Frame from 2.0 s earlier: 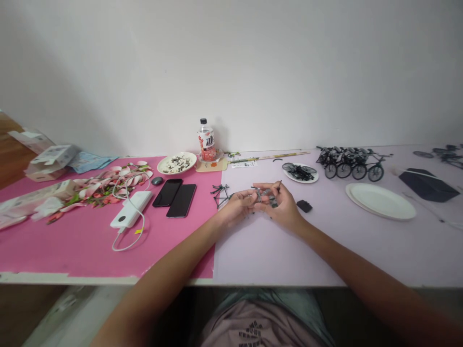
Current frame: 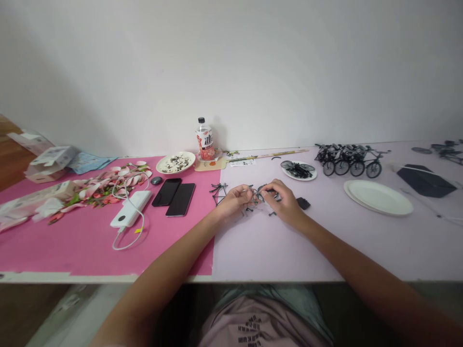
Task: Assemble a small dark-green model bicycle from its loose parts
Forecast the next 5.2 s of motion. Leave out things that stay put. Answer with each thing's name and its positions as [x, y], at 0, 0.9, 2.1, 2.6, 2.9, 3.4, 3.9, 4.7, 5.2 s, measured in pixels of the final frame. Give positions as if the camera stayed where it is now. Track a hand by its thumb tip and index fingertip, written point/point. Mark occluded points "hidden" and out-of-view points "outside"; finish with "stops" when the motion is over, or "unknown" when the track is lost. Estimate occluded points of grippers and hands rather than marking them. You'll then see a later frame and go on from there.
thin mini screwdriver: [271, 194] [270, 194] [267, 194] [266, 194] [265, 194] [277, 188] [274, 186] [272, 187] [275, 185]
right hand: [262, 192]/[261, 195] [263, 193]/[258, 194] [264, 194]/[262, 193] [263, 195]/[262, 195] [262, 195]/[266, 196] [268, 185]/[272, 194] [257, 196]/[277, 196] [254, 202]/[274, 198] [257, 198]/[275, 195]

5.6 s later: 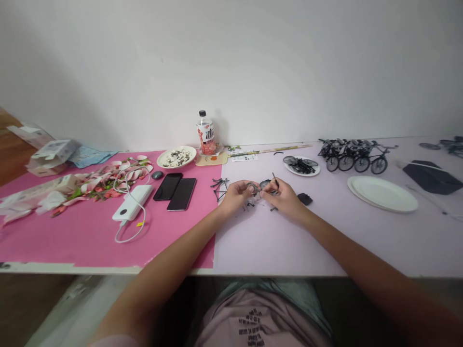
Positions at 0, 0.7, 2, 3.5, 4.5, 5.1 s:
thin mini screwdriver: [276, 181] [275, 181] [272, 189] [272, 189] [260, 190] [256, 187]
left hand: [258, 187]/[258, 189] [261, 188]/[258, 184] [254, 185]/[255, 183] [255, 186]/[256, 185] [249, 185]/[250, 183] [248, 183]/[250, 181]
right hand: [260, 193]/[277, 191] [261, 194]/[276, 191] [264, 186]/[277, 196] [263, 186]/[274, 198] [259, 190]/[262, 193] [258, 190]/[259, 196]

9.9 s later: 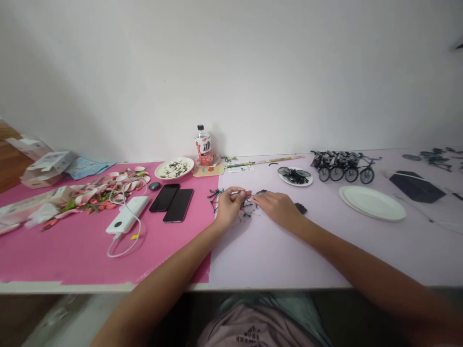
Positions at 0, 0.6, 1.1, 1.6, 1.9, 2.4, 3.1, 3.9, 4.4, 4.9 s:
right hand: [255, 201]/[256, 202] [252, 194]/[256, 211] [254, 201]/[254, 205] [252, 196]/[254, 210] [253, 194]/[254, 208] [253, 203]/[257, 208] [252, 195]/[253, 209] [251, 197]/[253, 212] [252, 199]/[252, 210] [254, 204]/[257, 207]

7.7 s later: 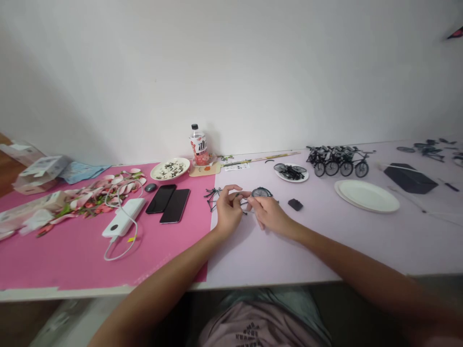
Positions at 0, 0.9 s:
right hand: [246, 198]/[248, 213] [249, 202]/[251, 203]

